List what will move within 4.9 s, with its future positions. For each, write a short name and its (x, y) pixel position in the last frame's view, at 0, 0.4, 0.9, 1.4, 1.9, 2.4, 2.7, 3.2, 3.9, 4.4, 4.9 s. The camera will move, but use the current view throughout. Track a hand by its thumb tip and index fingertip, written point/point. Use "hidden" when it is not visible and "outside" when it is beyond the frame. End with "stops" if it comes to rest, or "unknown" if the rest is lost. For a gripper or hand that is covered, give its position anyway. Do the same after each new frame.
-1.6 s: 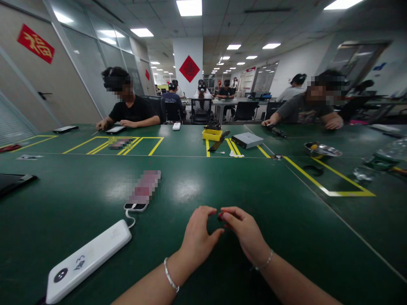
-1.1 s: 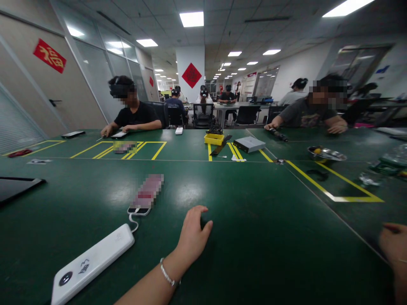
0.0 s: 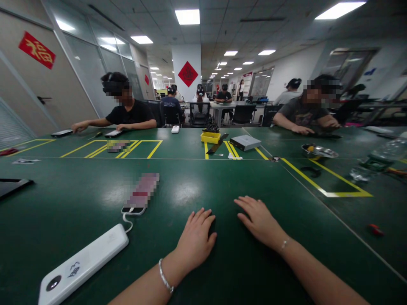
small dark USB drive with metal plug: (372, 227) hidden hidden hidden (217, 223) (210, 219) (213, 222) (214, 222) (215, 220) (213, 221) (218, 223)
small orange-red cap: (378, 232) (378, 232) (378, 232) (378, 232) (378, 232) (316, 220) (286, 215) (245, 207) (233, 218) (233, 217) (223, 221)
left hand: (213, 234)/(218, 217) (214, 234)/(218, 218) (214, 234)/(218, 218) (214, 234)/(218, 218) (214, 226)/(218, 221) (211, 219)/(214, 210) (213, 222)/(214, 216) (212, 220)/(215, 214) (212, 216)/(215, 228) (213, 220)/(215, 214) (218, 224)/(220, 221)
right hand: (242, 215)/(236, 202) (348, 215)/(373, 215) unknown

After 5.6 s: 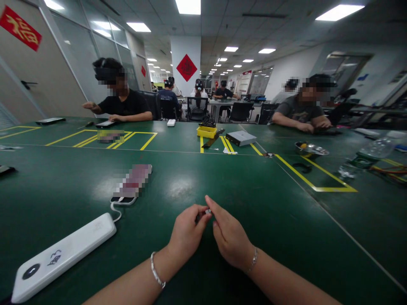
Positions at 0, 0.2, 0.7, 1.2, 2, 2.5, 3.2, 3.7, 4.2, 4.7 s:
small dark USB drive with metal plug: (208, 212) (209, 212) hidden hidden (356, 220) hidden hidden hidden (207, 214) (206, 209)
small orange-red cap: hidden hidden hidden hidden (363, 224) (363, 224) (363, 224) (363, 224) (307, 205) (257, 189)
left hand: (209, 215)/(210, 212) (209, 214)/(209, 214) (207, 212)/(208, 208) (204, 212)/(207, 209) (207, 217)/(211, 204) (207, 219)/(212, 207) (210, 217)/(212, 209) (208, 211)/(209, 219) (205, 207)/(204, 223) (205, 208)/(210, 208)
right hand: (216, 225)/(206, 200) (213, 222)/(206, 200) (305, 190)/(303, 185) (347, 217)/(350, 215) (273, 193)/(271, 188) unknown

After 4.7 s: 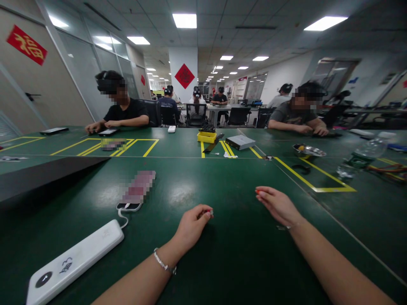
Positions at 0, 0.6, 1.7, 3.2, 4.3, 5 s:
small dark USB drive with metal plug: (209, 213) (208, 210) (207, 210) (214, 209) hidden (363, 224)
small orange-red cap: (258, 191) (219, 205) (219, 206) (216, 206) hidden (370, 228)
left hand: (209, 212)/(213, 212) (206, 209)/(210, 212) (205, 214)/(208, 208) (210, 217)/(210, 206) (205, 214)/(207, 207) (212, 227)/(215, 210)
right hand: (260, 194)/(257, 190) (220, 206)/(219, 201) (220, 203)/(218, 205) (220, 204)/(217, 199) unknown

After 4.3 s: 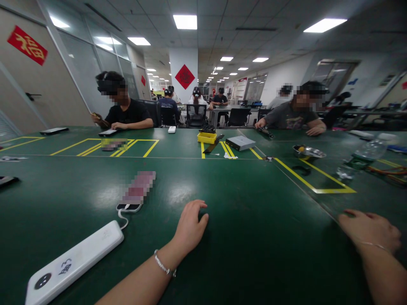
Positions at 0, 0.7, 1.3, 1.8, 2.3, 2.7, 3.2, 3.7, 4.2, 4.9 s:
small dark USB drive with metal plug: hidden (364, 226) hidden hidden hidden (214, 223) (210, 217) (207, 212) (209, 211) (212, 213)
small orange-red cap: hidden (372, 230) hidden hidden hidden hidden hidden (215, 210) (219, 211) (214, 212)
left hand: (205, 215)/(208, 208) (213, 228)/(215, 211) (212, 229)/(217, 214) (212, 228)/(217, 214) (217, 233)/(217, 221) (215, 227)/(216, 221) (204, 208)/(208, 209) (210, 217)/(209, 211) (207, 215)/(213, 206) (211, 218)/(212, 215)

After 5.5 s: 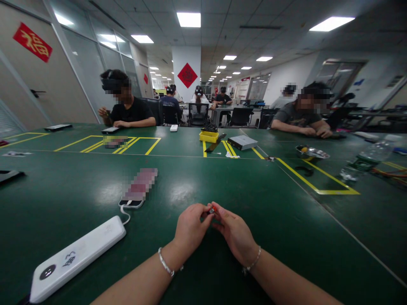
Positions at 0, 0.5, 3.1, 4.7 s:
small dark USB drive with metal plug: (211, 211) (214, 214) hidden (203, 206)
left hand: (210, 215)/(211, 213) (214, 220)/(212, 215) (209, 221)/(213, 213) (200, 205)/(203, 218)
right hand: (220, 209)/(212, 204) (218, 213)/(214, 206) (337, 211)/(338, 207) unknown

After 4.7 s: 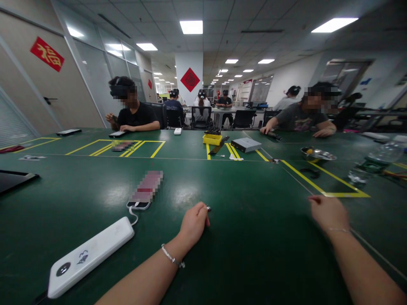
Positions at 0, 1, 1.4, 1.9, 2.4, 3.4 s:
small dark USB drive with metal plug: (209, 208) (211, 208) (212, 212) (210, 211) (233, 200) hidden
small orange-red cap: hidden (222, 207) (218, 209) (227, 203) (234, 197) hidden
left hand: (205, 207)/(208, 220) (213, 213)/(209, 209) (210, 216)/(211, 212) (208, 213)/(209, 212) (213, 216)/(210, 200) (205, 213)/(207, 202)

